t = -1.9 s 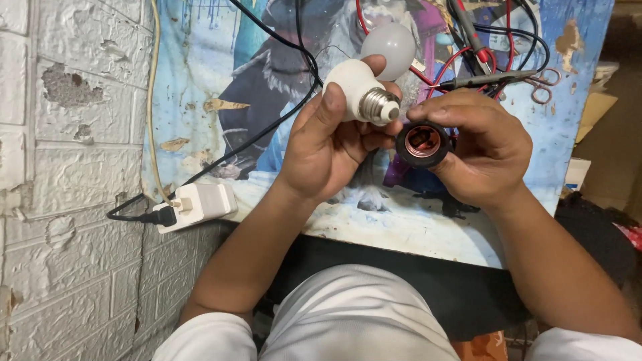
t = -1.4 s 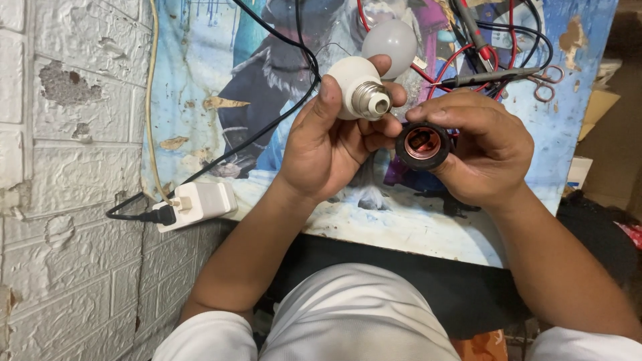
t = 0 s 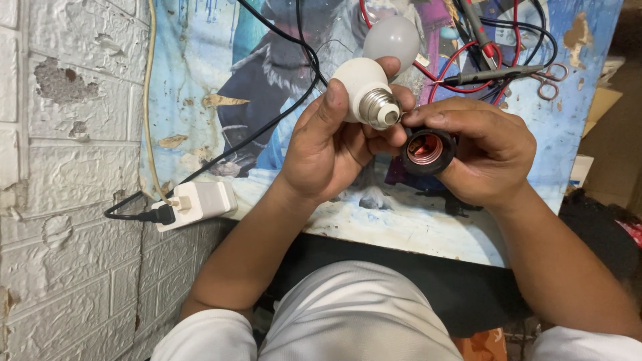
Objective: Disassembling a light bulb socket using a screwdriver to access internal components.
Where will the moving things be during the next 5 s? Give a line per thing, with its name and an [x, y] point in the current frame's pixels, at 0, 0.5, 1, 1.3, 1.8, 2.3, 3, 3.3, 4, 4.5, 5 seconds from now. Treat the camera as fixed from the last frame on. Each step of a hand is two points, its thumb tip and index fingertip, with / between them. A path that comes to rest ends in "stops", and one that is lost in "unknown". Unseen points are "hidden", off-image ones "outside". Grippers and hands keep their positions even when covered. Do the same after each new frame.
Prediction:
white LED bulb body with metal screw base: [365, 94] [357, 100] [395, 129] [394, 126] [391, 122] [388, 117] stops
black light bulb socket: [427, 150] [512, 80] [533, 52] [449, 122] [416, 145] [395, 159] [386, 167] [388, 169] [387, 170] [374, 162] [380, 167]
metal tweezers: hidden [457, 147] [457, 147] [457, 147] [457, 147] [468, 174] [462, 214] [423, 181] [406, 175] [408, 182] [399, 172]
left hand: [334, 86]/[394, 67] [349, 104]/[359, 54] [415, 139]/[390, 92] [444, 173]/[431, 91] [427, 159]/[411, 122] [408, 172]/[379, 142] [427, 156]/[403, 156] [424, 154]/[404, 155] [423, 153]/[405, 153] [413, 146]/[389, 149] [416, 146]/[392, 152]
right hand: [417, 152]/[432, 121] [498, 116]/[560, 39] [504, 84]/[602, 12] [452, 146]/[492, 75] [442, 145]/[481, 116] [486, 195]/[479, 170] [467, 218]/[470, 209] [441, 188]/[441, 179] [422, 183]/[428, 175] [453, 198]/[431, 186] [432, 185]/[421, 182]

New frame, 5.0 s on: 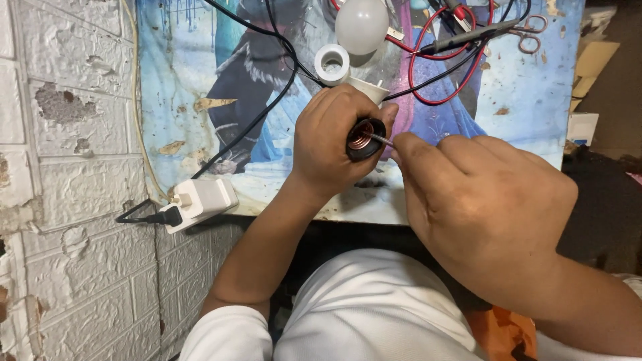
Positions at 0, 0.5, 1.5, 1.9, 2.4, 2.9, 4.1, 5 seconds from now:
black light bulb socket: [364, 138] [362, 139] [364, 141] [364, 147] [364, 152] [368, 159] stops
metal tweezers: [383, 140] [380, 139] [379, 141] [385, 140] [376, 142] hidden [380, 157] [379, 151]
left hand: [396, 112]/[374, 122] [395, 114]/[371, 122] [397, 117]/[375, 124] [401, 131]/[376, 131] [389, 148]/[375, 137] [397, 153]/[374, 144] [398, 156]/[375, 148] [394, 147]/[373, 147]
right hand: [418, 149]/[406, 147] [416, 142]/[400, 139] [415, 142]/[400, 144] [427, 136]/[401, 131] [437, 119]/[409, 134] [445, 110]/[427, 137] [438, 122]/[425, 153] [420, 123]/[409, 141]

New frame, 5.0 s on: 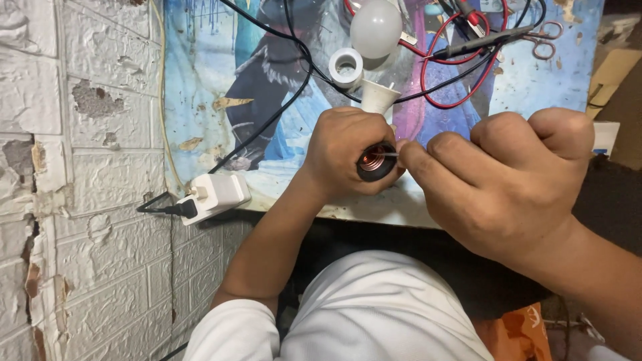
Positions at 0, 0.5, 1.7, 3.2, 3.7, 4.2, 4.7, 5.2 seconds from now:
black light bulb socket: [376, 161] [372, 161] [368, 137] [346, 71] [380, 82] [396, 82] [377, 91] [363, 114]
metal tweezers: [389, 154] [387, 163] [445, 141] [456, 126] stops
red-handled screwdriver: hidden hidden hidden hidden hidden hidden outside [535, 147]
left hand: [405, 152]/[384, 151] [408, 152]/[385, 151] [401, 112]/[377, 126] [368, 87]/[346, 43] [398, 103]/[382, 49] [392, 101]/[392, 52] [368, 96]/[377, 71] [347, 82]/[380, 98]
right hand: [430, 129]/[419, 146] [422, 133]/[418, 154] [465, 146]/[468, 137] unknown

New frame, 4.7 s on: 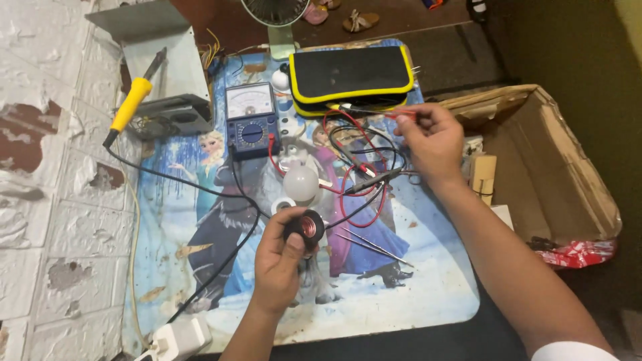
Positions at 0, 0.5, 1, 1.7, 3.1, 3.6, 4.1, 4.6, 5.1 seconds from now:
black light bulb socket: [305, 230] [295, 250] [309, 254] [308, 254] [330, 261] stops
red-handled screwdriver: [391, 114] [400, 271] [345, 263] [308, 262] [330, 254] stops
left hand: [297, 236]/[304, 214] [279, 229]/[307, 236] [293, 225]/[320, 245] [294, 222]/[319, 246] [332, 234]/[328, 269] [332, 228]/[327, 267] [332, 231]/[329, 264] [331, 230]/[326, 265] [331, 229]/[333, 258]
right hand: [401, 119]/[404, 113] [413, 278]/[417, 259] [352, 272]/[367, 255] [302, 285]/[318, 263] [342, 284]/[328, 268] [348, 278]/[337, 268] [354, 270]/[336, 263] [353, 266]/[333, 258] [351, 269]/[334, 249]

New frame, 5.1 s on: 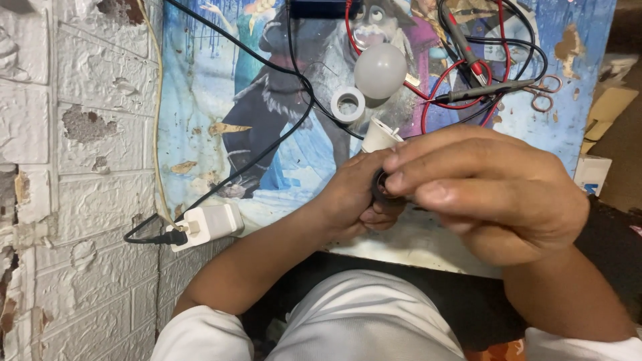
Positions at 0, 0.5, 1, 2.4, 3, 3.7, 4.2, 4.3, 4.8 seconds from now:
black light bulb socket: [386, 188] [387, 185] [388, 184] [401, 184] [375, 190] [367, 178] stops
red-handled screwdriver: [422, 189] [429, 185] [434, 181] [481, 205] [557, 247] [443, 205] stops
small metal socket contact: hidden hidden hidden hidden hidden [421, 208] [427, 226] [430, 227] [435, 234]
left hand: [399, 148]/[394, 184] [398, 148]/[383, 194] [398, 147]/[374, 200] [412, 187]/[404, 179] [377, 203]/[385, 173] [370, 203]/[365, 170] [422, 228]/[433, 215] [427, 226]/[439, 215] [428, 230]/[437, 230]
right hand: [443, 221]/[437, 194] [455, 223]/[431, 193] [457, 216]/[436, 194] [488, 203]/[519, 186] [539, 239]/[578, 245] [431, 212]/[432, 206] [433, 220]/[430, 217] [441, 221]/[433, 220] [438, 237]/[440, 229]

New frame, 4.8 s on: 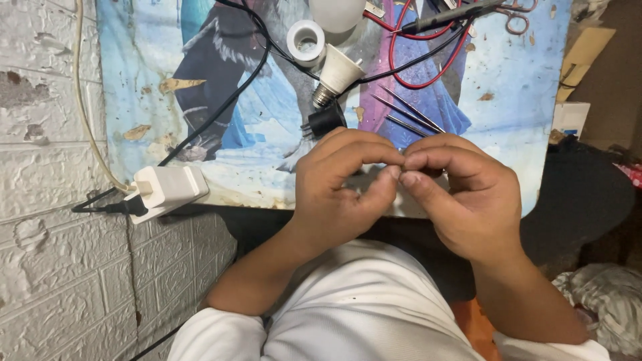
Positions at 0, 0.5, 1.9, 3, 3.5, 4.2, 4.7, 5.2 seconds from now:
metal tweezers: [413, 112] [413, 112] [427, 139] [388, 152] [398, 149] [398, 148] [275, 153] [395, 136]
small metal socket contact: [401, 168] [395, 157] [385, 139] hidden hidden hidden hidden hidden
left hand: [392, 163]/[400, 161] [385, 162]/[388, 159] [378, 138]/[385, 141] [375, 149]/[381, 146] [389, 152]/[399, 141] [393, 151]/[400, 152] [273, 154]/[280, 151] [370, 143]/[375, 146]
right hand: [406, 174]/[408, 166] [407, 159]/[405, 153] [422, 142]/[416, 112] [399, 160]/[390, 154] [405, 156]/[400, 155] [415, 149]/[408, 157] [297, 156]/[293, 158] [406, 153]/[394, 141]

